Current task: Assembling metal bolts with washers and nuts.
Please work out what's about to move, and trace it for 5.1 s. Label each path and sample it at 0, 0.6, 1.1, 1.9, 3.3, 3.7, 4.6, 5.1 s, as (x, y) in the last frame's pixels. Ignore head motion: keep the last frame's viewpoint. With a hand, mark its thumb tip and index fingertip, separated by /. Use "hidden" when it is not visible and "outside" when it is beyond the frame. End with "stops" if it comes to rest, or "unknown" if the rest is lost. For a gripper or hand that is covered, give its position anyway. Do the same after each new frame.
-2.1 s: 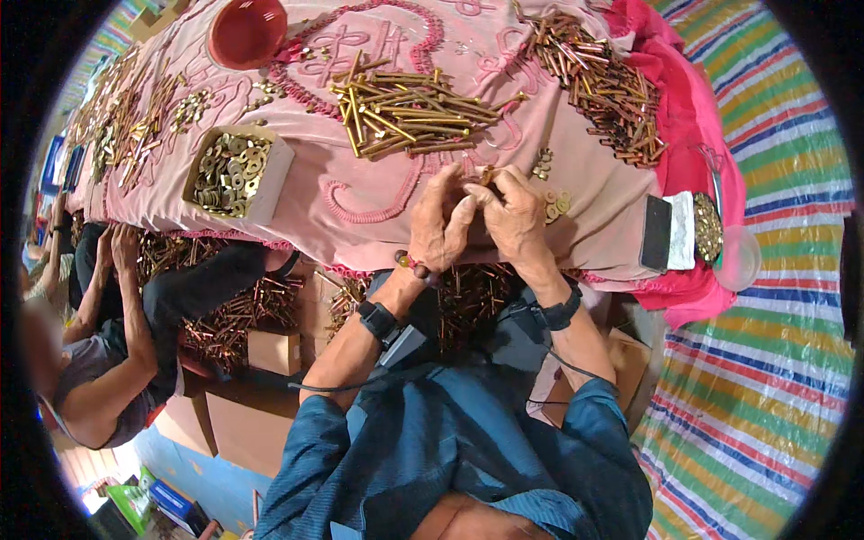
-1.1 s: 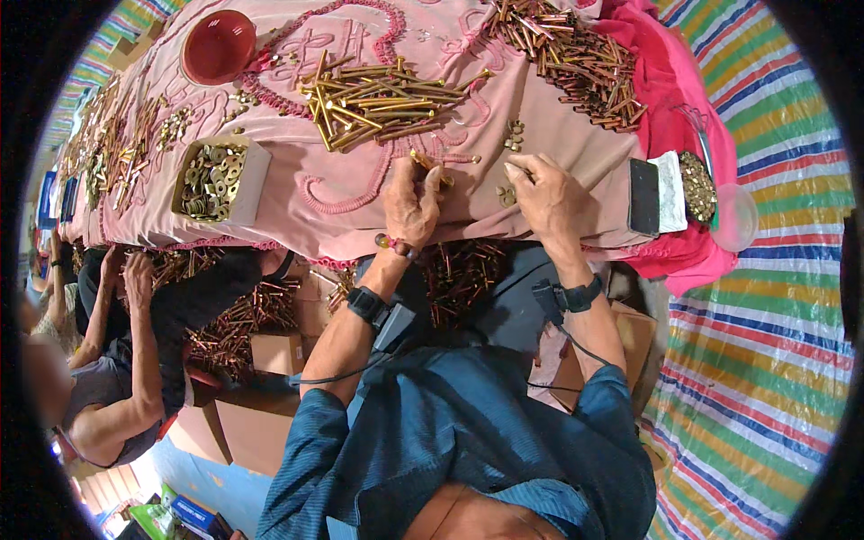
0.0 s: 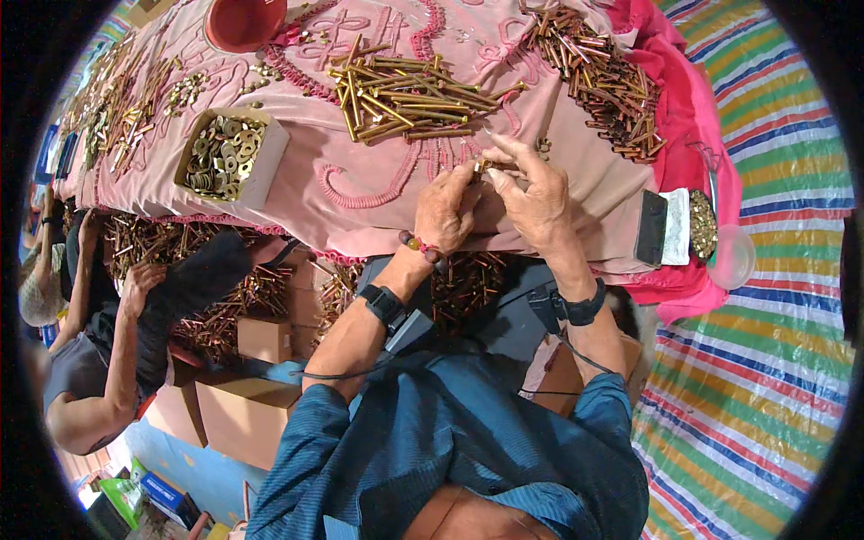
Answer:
brass expansion bolt: (478, 170) (480, 170) (479, 173) (479, 176) (497, 175) (502, 166) (464, 172) (468, 180)
small brass nut: (483, 165) (483, 163) (482, 165) (481, 169) hidden hidden (460, 160) (464, 160)
left hand: (474, 191)/(478, 163) (474, 190)/(481, 163) (478, 192)/(483, 162) (470, 206)/(479, 166) (494, 195)/(490, 164) (495, 188)/(493, 164) (474, 183)/(469, 184) (479, 190)/(469, 191)
right hand: (493, 172)/(494, 137) (491, 165)/(492, 143) (488, 171)/(487, 152) (488, 170)/(488, 156) (493, 167)/(498, 154) (493, 161)/(499, 152) (543, 209)/(546, 203) (520, 205)/(528, 204)

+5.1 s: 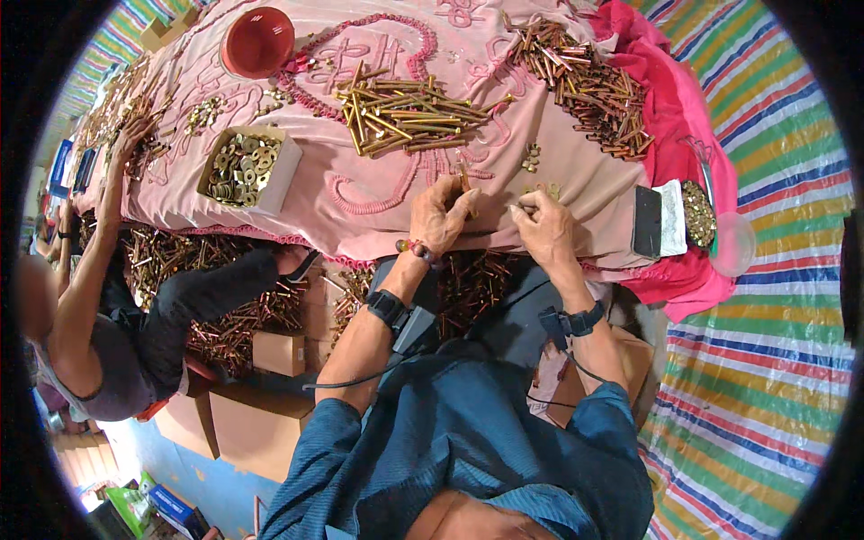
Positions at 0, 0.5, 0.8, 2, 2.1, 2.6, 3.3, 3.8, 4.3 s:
copper-colored metal sleeve: hidden hidden hidden hidden hidden hidden (563, 141) (497, 141) (510, 175)
left hand: (475, 194)/(467, 197) (476, 200)/(472, 184) (478, 199)/(476, 186) (426, 159)/(425, 151) (428, 158)/(426, 149) (450, 164)/(450, 171) (429, 154)/(433, 159) (451, 167)/(449, 168) (433, 154)/(436, 162)
right hand: (516, 208)/(524, 207) (528, 194)/(519, 181) (528, 196)/(523, 186) (491, 209)/(493, 206) (488, 205)/(491, 201) (569, 152)/(568, 144) (569, 134)/(572, 131) (524, 123)/(522, 113) (508, 141)/(500, 133)

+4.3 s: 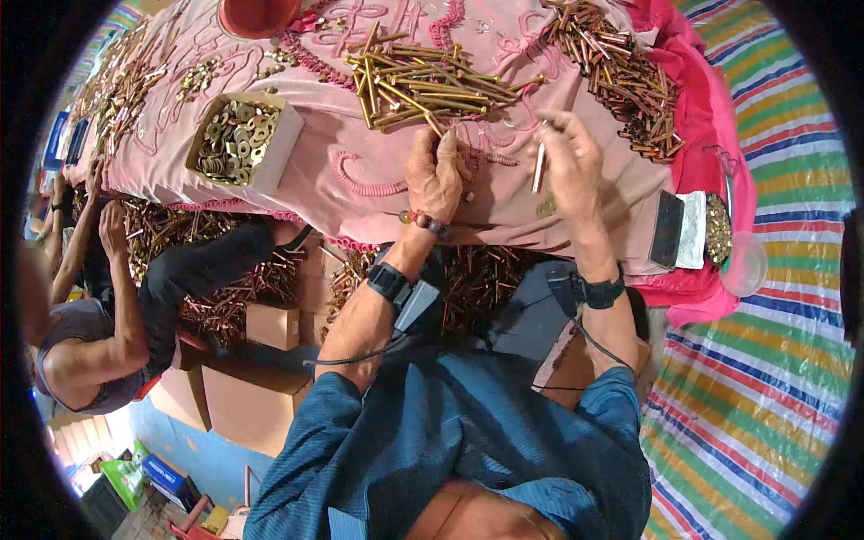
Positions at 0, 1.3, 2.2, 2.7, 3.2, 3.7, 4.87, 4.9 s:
brass expansion bolt: (447, 151) (465, 149) (493, 167) (493, 166) (496, 171) (471, 156) (494, 160) (494, 160)
copper-colored metal sleeve: (539, 167) (563, 187) (553, 160) (543, 138) (503, 166) hidden hidden hidden
flat brass washer: hidden (553, 190) (503, 159) (499, 168) hidden hidden hidden hidden
small brass nut: hidden hidden hidden hidden hidden (547, 161) (499, 154) (499, 154)
left hand: (454, 134)/(457, 142) (474, 148)/(474, 158) (501, 174)/(498, 162) (499, 175)/(501, 165) (495, 179)/(496, 160) (487, 165)/(482, 157) (487, 180)/(495, 156) (487, 180)/(495, 156)
right hand: (542, 131)/(533, 120) (557, 185)/(563, 179) (514, 145)/(511, 151) (570, 87)/(552, 90) (507, 121)/(507, 91) (543, 157)/(543, 144) (507, 162)/(503, 147) (507, 162)/(504, 146)

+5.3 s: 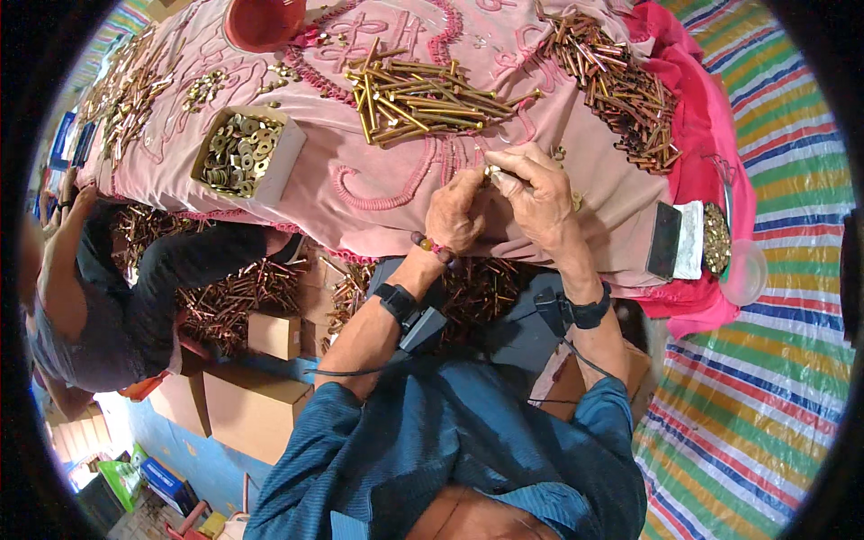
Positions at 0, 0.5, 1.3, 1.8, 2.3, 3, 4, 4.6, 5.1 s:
brass expansion bolt: (489, 175) (486, 175) (488, 174) (486, 179) (493, 177) (493, 182) (480, 227) stops
small brass nut: (493, 170) hidden hidden (488, 171) hidden hidden hidden (482, 194) (482, 194)
pile of long brass bolts: (421, 99) (421, 99) (421, 99) (421, 99) (421, 99) (421, 99) (410, 106) (427, 129) (432, 135)
left hand: (481, 198)/(489, 168) (480, 200)/(491, 172) (482, 204)/(492, 171) (478, 205)/(489, 180) (485, 200)/(492, 180) (485, 202)/(492, 185) (389, 153)/(383, 147) (387, 131)/(376, 118) (403, 63)/(371, 43)
right hand: (499, 173)/(493, 156) (498, 172)/(492, 161) (497, 177)/(496, 175) (490, 173)/(500, 156) (486, 174)/(499, 163) (490, 180)/(502, 168) (450, 167)/(438, 135) (476, 153)/(477, 118) (520, 121)/(506, 102)

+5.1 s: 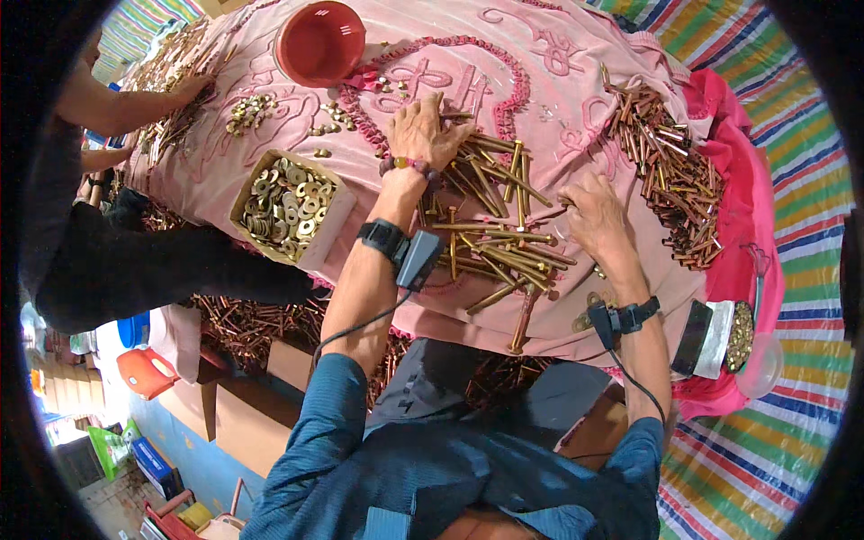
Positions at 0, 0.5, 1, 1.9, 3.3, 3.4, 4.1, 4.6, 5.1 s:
pile of long brass bolts: (486, 209) (473, 210) (491, 233) (473, 232) (473, 212) stops
left hand: (465, 127)/(434, 98) (469, 132)/(442, 125) (458, 186)/(455, 175) (487, 334)/(495, 306) (491, 286)/(504, 259) (491, 287)/(502, 260) (500, 291)/(514, 261) (505, 284)/(512, 262) (509, 277)/(515, 254)
right hand: (576, 210)/(565, 188) (491, 162)/(489, 141) (539, 229)/(539, 208) (536, 215)/(534, 207) (497, 140)/(484, 129) (495, 143)/(481, 131) (393, 153)/(395, 147) (382, 121)/(377, 103) (512, 187)/(510, 187)

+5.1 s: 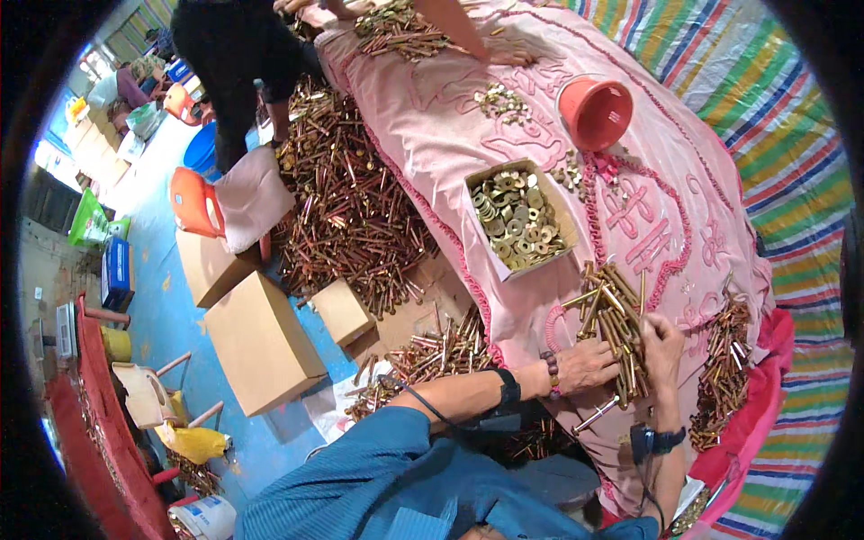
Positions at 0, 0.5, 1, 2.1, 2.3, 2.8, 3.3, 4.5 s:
brass expansion bolt: (597, 414) (593, 418) (592, 415) (606, 406) (611, 395) (621, 375) stops
small brass nut: (616, 400) hidden hidden (628, 387) (634, 385) (641, 379) stops
left hand: (603, 378)/(618, 365) (597, 367)/(613, 356) (602, 374)/(619, 363) (606, 375)/(600, 368) (605, 375)/(601, 369) (608, 373)/(599, 367) (610, 377)/(610, 368) (606, 378)/(602, 373)
right hand: (645, 321)/(641, 319) (610, 398)/(621, 382) (612, 407)/(621, 399) (622, 392)/(628, 373) (632, 386)/(637, 371) (642, 376)/(644, 369) (642, 381)/(643, 375) (641, 385)/(646, 374)

